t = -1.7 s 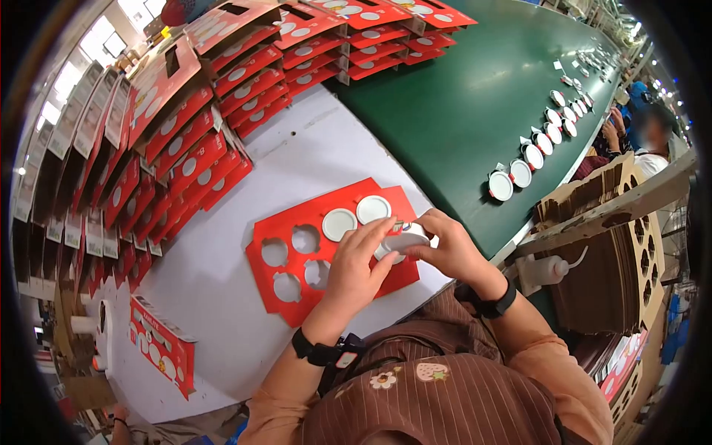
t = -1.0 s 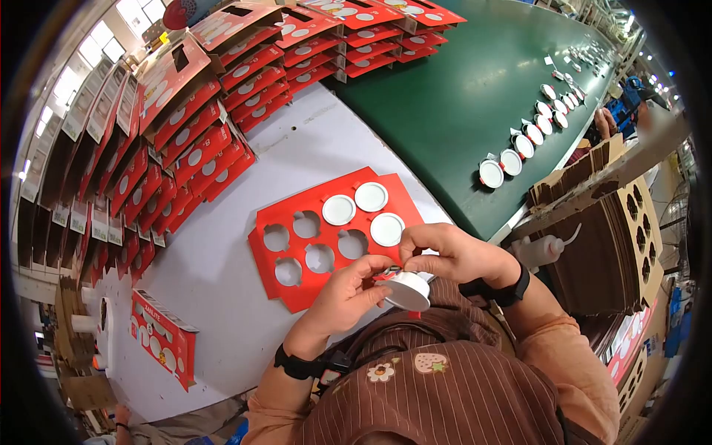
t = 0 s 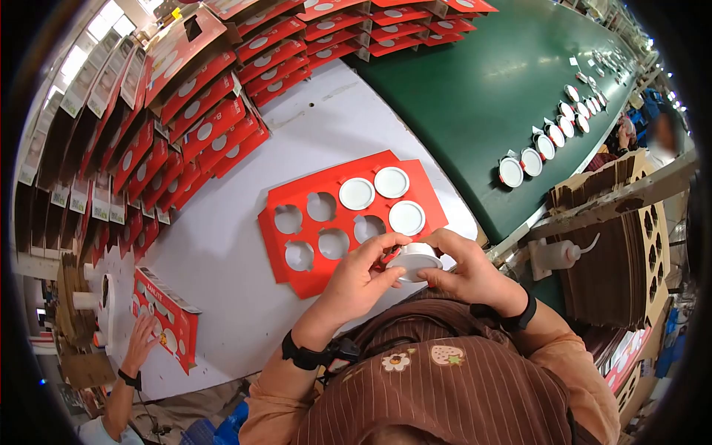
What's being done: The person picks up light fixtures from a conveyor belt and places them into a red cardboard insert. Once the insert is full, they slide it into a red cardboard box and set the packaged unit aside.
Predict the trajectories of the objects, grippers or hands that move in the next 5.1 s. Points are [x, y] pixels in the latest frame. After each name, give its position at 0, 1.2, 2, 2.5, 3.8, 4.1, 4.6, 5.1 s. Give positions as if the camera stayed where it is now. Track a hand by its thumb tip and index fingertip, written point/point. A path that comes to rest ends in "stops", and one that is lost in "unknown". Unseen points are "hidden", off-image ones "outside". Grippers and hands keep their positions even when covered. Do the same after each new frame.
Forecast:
red cardboard insert: [348, 222] [348, 222] [349, 229] [350, 228] [356, 228] [355, 228] [360, 225] [366, 225]
round white light fixture: [415, 261] [387, 241] [374, 236] [374, 235] [377, 236] [382, 236] [383, 232] [388, 233]
left hand: [401, 269]/[406, 240] [366, 250]/[356, 235] [359, 248]/[357, 244] [370, 252]/[363, 242] [367, 251]/[361, 243] [374, 251]/[363, 239] stops
right hand: [421, 277]/[416, 244] [399, 247]/[401, 225] [389, 229]/[394, 225] [391, 228]/[396, 220] [414, 261]/[391, 232] [421, 271]/[396, 244] [435, 208]/[452, 189] [442, 217]/[460, 185]

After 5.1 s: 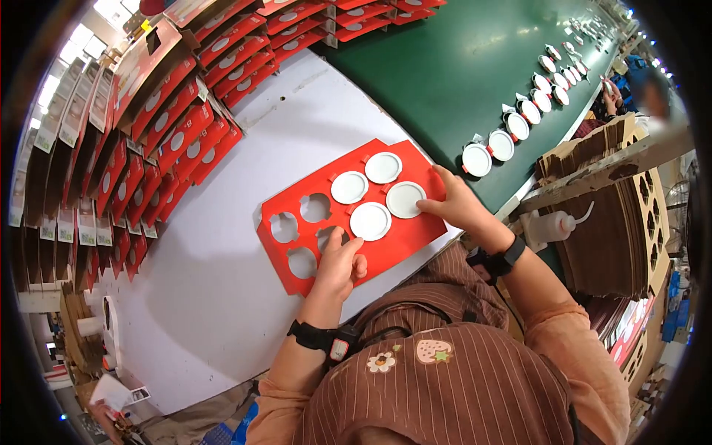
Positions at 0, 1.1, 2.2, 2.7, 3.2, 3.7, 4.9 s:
red cardboard insert: [347, 215] [345, 203] [345, 203] [342, 208] [348, 220] [354, 222] [362, 220]
round white light fixture: [370, 221] [371, 207] [371, 207] [378, 210] [384, 225] [387, 225] [395, 217]
round white light fixture: [476, 160] [399, 239] [376, 243] [343, 194] [326, 205] [329, 210] [334, 213]
left hand: [359, 240]/[343, 227] [390, 251]/[393, 215] [372, 259]/[364, 228] [301, 203]/[302, 209] [311, 225]/[307, 219] [322, 230]/[316, 221] [330, 228]/[326, 229]
right hand: [426, 198]/[442, 164] [417, 243]/[414, 217] [391, 262]/[383, 233] [351, 189]/[354, 178] [335, 199]/[340, 189] [337, 198]/[340, 191] [357, 232]/[343, 206]

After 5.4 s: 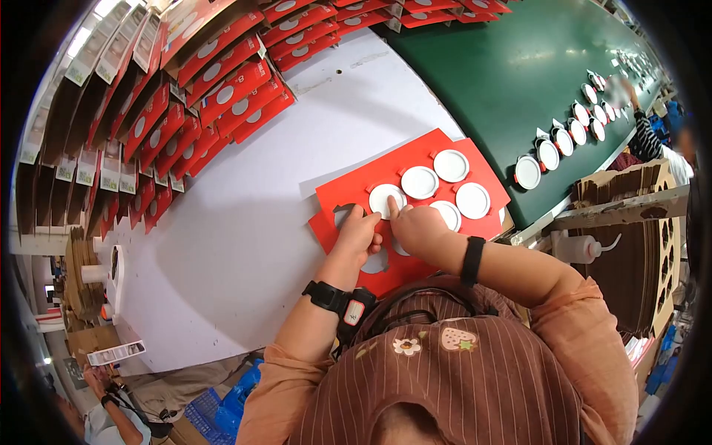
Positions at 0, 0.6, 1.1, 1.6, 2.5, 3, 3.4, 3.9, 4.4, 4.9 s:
red cardboard insert: [408, 210] [387, 189] [396, 181] [396, 181] [391, 186] [393, 189] [392, 189] [393, 190] [397, 190] [402, 185]
round white light fixture: [444, 217] [414, 193] [425, 187] [425, 187] [414, 186] [426, 184] [425, 185] stops
round white light fixture: [386, 200] [359, 177] [367, 169] [367, 169] [363, 171] [369, 175] [368, 175] [369, 175] [372, 174] [375, 172]
round white light fixture: [527, 172] [524, 174] [503, 163] [466, 239] [430, 213] [399, 210] [392, 209] stops
left hand: [380, 212]/[374, 213] [350, 189]/[343, 185] [379, 193]/[370, 163] [437, 244]/[447, 206] [361, 222]/[357, 221] [373, 229]/[363, 217] [383, 226]/[379, 216] [384, 229]/[368, 216] [384, 227]/[371, 213] [383, 226]/[367, 209]
right hand: [407, 228]/[392, 199] [530, 177]/[539, 175] [508, 172]/[517, 172] [479, 222]/[473, 206] [445, 209]/[443, 197] [411, 205]/[414, 193] [403, 207]/[404, 193] [410, 212]/[406, 192] [422, 237]/[405, 213] [478, 200]/[479, 190]

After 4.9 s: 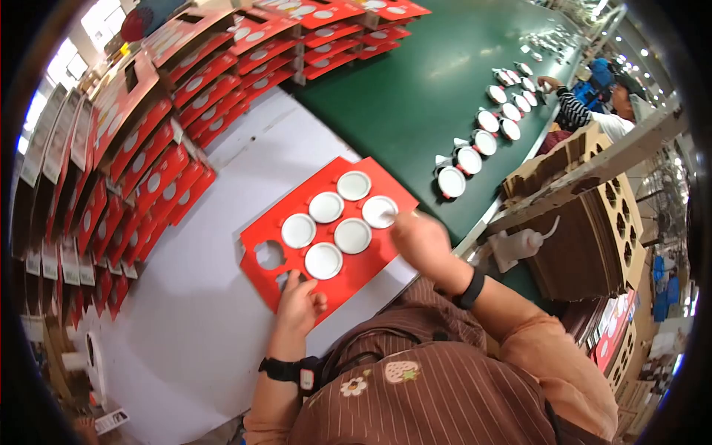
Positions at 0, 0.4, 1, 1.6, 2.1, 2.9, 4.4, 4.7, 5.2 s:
red cardboard insert: [326, 236] [329, 227] [325, 228] [325, 228] [325, 228] [329, 239] [340, 239] stops
round white light fixture: [353, 235] [350, 230] [350, 230] [350, 230] [350, 230] [374, 220] stops
round white light fixture: [298, 230] [299, 223] [297, 224] [297, 224] [297, 224] hidden [321, 234] stops
round white light fixture: [323, 260] [321, 254] [320, 252] [320, 252] [320, 252] [356, 253] [367, 250] [361, 250] [360, 250]
round white light fixture: [451, 181] [444, 182] [362, 278] [358, 327] [323, 290] [283, 246] [295, 273] stops
left hand: [314, 280]/[299, 266] [312, 275]/[295, 261] [352, 285]/[350, 251] [348, 324]/[325, 260] [325, 299]/[319, 266] [259, 258]/[263, 250] [287, 280]/[292, 265] stops
right hand: [397, 234]/[396, 224] [442, 187]/[456, 188] [374, 276]/[371, 249] [354, 299]/[351, 294] [340, 268]/[331, 262] [290, 238]/[296, 227] [317, 269]/[301, 252] [322, 277]/[302, 254] [332, 290]/[312, 268]

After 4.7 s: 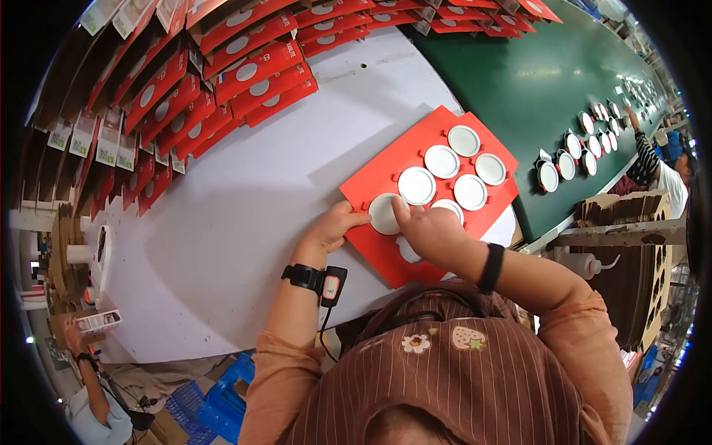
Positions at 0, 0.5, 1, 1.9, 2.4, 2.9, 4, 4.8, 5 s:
red cardboard insert: [432, 197] [432, 193] [414, 178] [416, 173] [416, 173] [416, 173] [420, 183] [426, 182] [433, 183]
round white light fixture: [469, 192] [468, 190] [438, 178] [453, 174] [453, 174] [453, 174] [458, 174] [462, 170] [468, 169]
round white light fixture: [416, 186] [415, 184] [387, 167] [398, 166] [398, 166] [398, 166] [403, 168] [408, 170] [415, 176]
round white light fixture: [446, 215] [444, 214] [408, 201] [426, 198] [426, 198] [426, 198] [434, 196] [440, 199] [451, 200]
round white light fixture: [387, 214] [389, 210] [366, 188] [368, 190] [368, 190] [368, 190] [376, 194] [382, 198] [394, 210]
round white light fixture: [547, 176] [547, 176] [538, 181] [462, 258] [456, 256] [442, 227] [410, 226] [414, 228] [430, 234]
left hand: [370, 215]/[376, 205] [373, 214]/[377, 202] [344, 189]/[348, 175] [457, 259]/[458, 200] [448, 266]/[464, 232] [345, 239]/[322, 227] [384, 242]/[385, 221] [393, 248]/[394, 228] [376, 265]/[379, 250]
right hand: [414, 227]/[401, 197] [417, 244]/[405, 215] [540, 179]/[551, 184] [481, 236]/[473, 227] [479, 231]/[466, 221] [453, 226]/[453, 212] [419, 214]/[422, 209] [439, 238]/[435, 222] [486, 209]/[493, 196]

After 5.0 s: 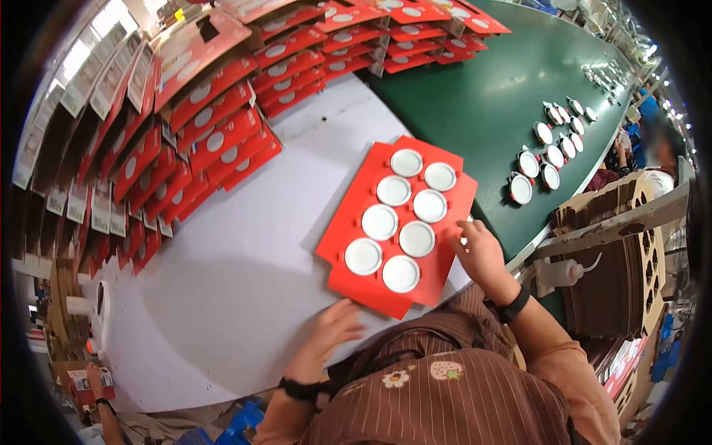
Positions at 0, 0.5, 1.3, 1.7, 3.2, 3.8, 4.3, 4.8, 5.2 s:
red cardboard insert: [397, 225] [406, 221] [370, 240] [377, 246] [373, 247] [387, 264] [398, 268] [401, 261] [401, 258]
round white light fixture: [429, 206] [429, 205] [388, 216] [397, 226] [389, 229] [408, 241] [420, 247] [422, 240] [423, 238]
round white light fixture: [379, 221] [378, 225] [354, 270] [363, 279] [360, 280] [371, 290] [379, 291] [380, 282] [379, 279]
round white light fixture: [416, 238] [417, 239] [398, 257] [406, 267] [401, 267] [416, 280] [424, 285] [424, 279] [423, 277]
round white light fixture: [363, 256] [368, 260] [365, 308] [372, 317] hidden [381, 329] [385, 331] [381, 323] [380, 319]
round white light fixture: [400, 274] [402, 275] [407, 296] [414, 305] hidden [423, 318] [428, 324] [424, 319] [423, 317]
red printed cardboard box: [465, 10] [465, 10] [465, 10] [465, 10] outside [454, 87] [392, 125] stops
left hand: [352, 309]/[354, 294] [384, 187]/[357, 180] [338, 185]/[334, 185] [338, 194]/[307, 173] [342, 206]/[329, 198] [355, 205]/[341, 191] [371, 207]/[362, 188] [370, 208]/[367, 202] [368, 219]/[343, 215]
right hand: [452, 241]/[457, 227] [443, 206]/[461, 202] [382, 207]/[383, 194] [383, 191]/[388, 188] [505, 23]/[505, 23] [455, 106]/[459, 103] [378, 158]/[375, 152] [387, 170]/[386, 167] [391, 190]/[390, 181]

